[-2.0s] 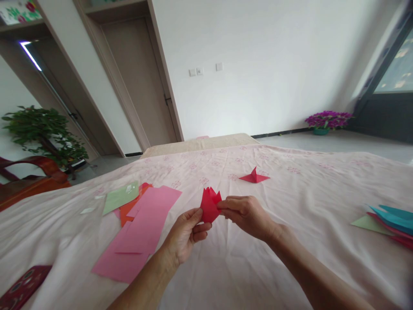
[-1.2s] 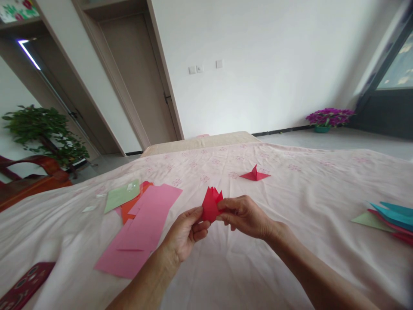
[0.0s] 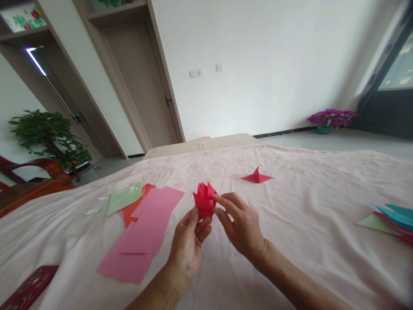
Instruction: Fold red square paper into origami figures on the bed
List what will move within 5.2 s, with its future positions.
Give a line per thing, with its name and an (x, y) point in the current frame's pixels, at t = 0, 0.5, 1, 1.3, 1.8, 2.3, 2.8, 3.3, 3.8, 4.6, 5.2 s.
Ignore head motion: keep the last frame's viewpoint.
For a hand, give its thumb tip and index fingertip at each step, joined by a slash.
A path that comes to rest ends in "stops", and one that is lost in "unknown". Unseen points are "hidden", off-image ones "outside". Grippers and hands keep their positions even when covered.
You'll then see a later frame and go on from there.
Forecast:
red origami paper figure: (205, 200) (208, 202) (209, 204) (209, 205) (208, 207) (210, 208) (207, 206) (208, 206) (212, 211) (210, 211) (212, 221)
left hand: (199, 208)/(201, 207) (204, 211)/(206, 210) (205, 213)/(207, 210) (208, 215)/(209, 212) (207, 214)/(208, 212) (211, 216)/(213, 215) (207, 212)/(209, 214) (208, 213)/(209, 213) (215, 217)/(215, 219) stops
right hand: (218, 208)/(212, 197) (217, 212)/(211, 206) (217, 210)/(213, 205) (215, 211)/(213, 217) (219, 201)/(217, 205) (215, 207)/(214, 210) (218, 206)/(217, 206) (218, 210)/(217, 217) (218, 208)/(217, 213) (215, 210)/(214, 211) (215, 212)/(213, 218)

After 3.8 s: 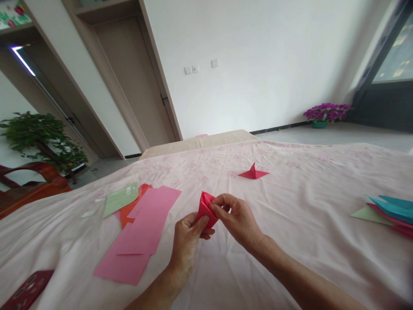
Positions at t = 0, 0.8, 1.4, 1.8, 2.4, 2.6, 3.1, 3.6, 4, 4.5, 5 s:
red origami paper figure: (207, 209) (205, 209) (207, 219) (200, 212) (203, 210) (204, 207) (205, 201) (208, 204) (210, 208) stops
left hand: (210, 215)/(211, 216) (209, 213)/(210, 217) (208, 215)/(209, 214) (195, 207)/(199, 208) (198, 208)/(203, 209) (201, 210)/(206, 209) (203, 203)/(207, 200) (203, 205)/(211, 204) (204, 208)/(212, 207) stops
right hand: (213, 205)/(212, 211) (210, 208)/(209, 209) (210, 210)/(208, 216) (205, 217)/(208, 219) (204, 220)/(209, 216) (206, 218)/(211, 212) (217, 214)/(213, 213) (210, 217)/(205, 194) (211, 237)/(206, 190) (208, 230)/(207, 191) (212, 217)/(206, 193)

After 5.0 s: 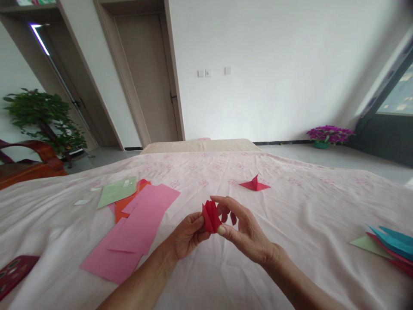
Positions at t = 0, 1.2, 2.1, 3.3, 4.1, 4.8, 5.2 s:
left hand: (206, 216)/(214, 213) (206, 217)/(209, 216) (206, 217)/(210, 216) (209, 215)/(212, 212) (214, 220)/(213, 217) (213, 221)/(213, 221) (215, 223)/(217, 224)
right hand: (216, 227)/(211, 200) (221, 223)/(214, 222) (222, 215)/(224, 232) (220, 216)/(217, 208) (221, 220)/(216, 228) (220, 211)/(214, 209) (216, 214)/(216, 220)

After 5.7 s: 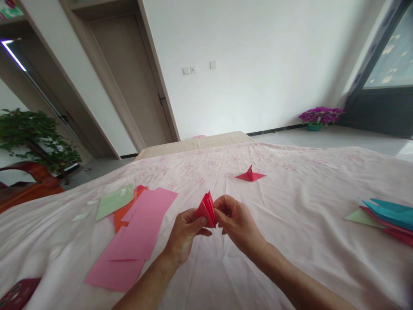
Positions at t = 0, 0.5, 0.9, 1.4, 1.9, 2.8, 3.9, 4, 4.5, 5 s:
red origami paper figure: (206, 210) (205, 209) (199, 204) (201, 205) (195, 203) (197, 206) (203, 210) (203, 211) (204, 214) (203, 215)
left hand: (209, 216)/(211, 214) (208, 213)/(212, 212) (201, 209)/(202, 210) (200, 209)/(202, 209) (197, 209)/(204, 208) (200, 210)/(201, 208) (201, 212)/(203, 205) (201, 212)/(203, 206) (205, 213)/(207, 209) (199, 211)/(204, 209)
right hand: (212, 210)/(213, 213) (214, 214)/(209, 207) (214, 211)/(211, 211) (213, 214)/(210, 216) (207, 217)/(204, 215) (211, 213)/(206, 213) (212, 212)/(206, 212) (212, 212)/(205, 211) (211, 214)/(208, 213) (205, 219)/(210, 206)

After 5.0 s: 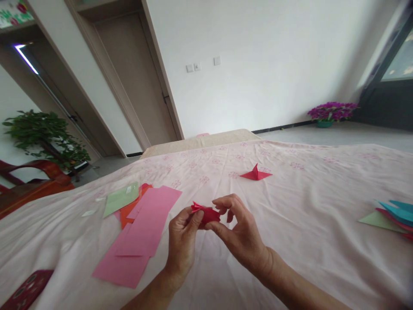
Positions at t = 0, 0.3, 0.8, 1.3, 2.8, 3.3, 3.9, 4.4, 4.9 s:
red origami paper figure: (206, 214) (203, 211) (204, 216) (208, 220) (212, 227) (210, 226) (210, 222) (200, 237) (201, 248)
left hand: (203, 211)/(208, 209) (198, 209)/(203, 210) (196, 206)/(200, 209) (196, 204)/(200, 202) (211, 221)/(212, 206) (194, 203)/(192, 197) (200, 247)/(193, 224) (195, 247)/(193, 242) (195, 248)/(192, 248)
right hand: (209, 219)/(213, 206) (209, 217)/(212, 215) (212, 216)/(217, 225) (214, 218)/(216, 226) (214, 229)/(224, 220) (216, 235)/(221, 214) (220, 223)/(217, 211) (212, 240)/(212, 239) (208, 247)/(207, 238)

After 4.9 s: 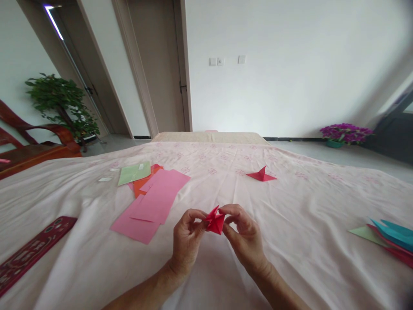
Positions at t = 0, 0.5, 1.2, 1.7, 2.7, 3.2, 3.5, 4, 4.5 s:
red origami paper figure: (215, 220) (215, 222) (211, 216) (210, 215) (214, 213) (213, 216) (209, 216) (216, 219) (217, 211)
right hand: (220, 221)/(221, 214) (221, 220)/(223, 220) (214, 230)/(212, 219) (207, 240)/(208, 209) (217, 227)/(214, 221) (217, 233)/(217, 221) (217, 233)/(214, 220) (217, 228)/(215, 226) (216, 223)/(217, 221)

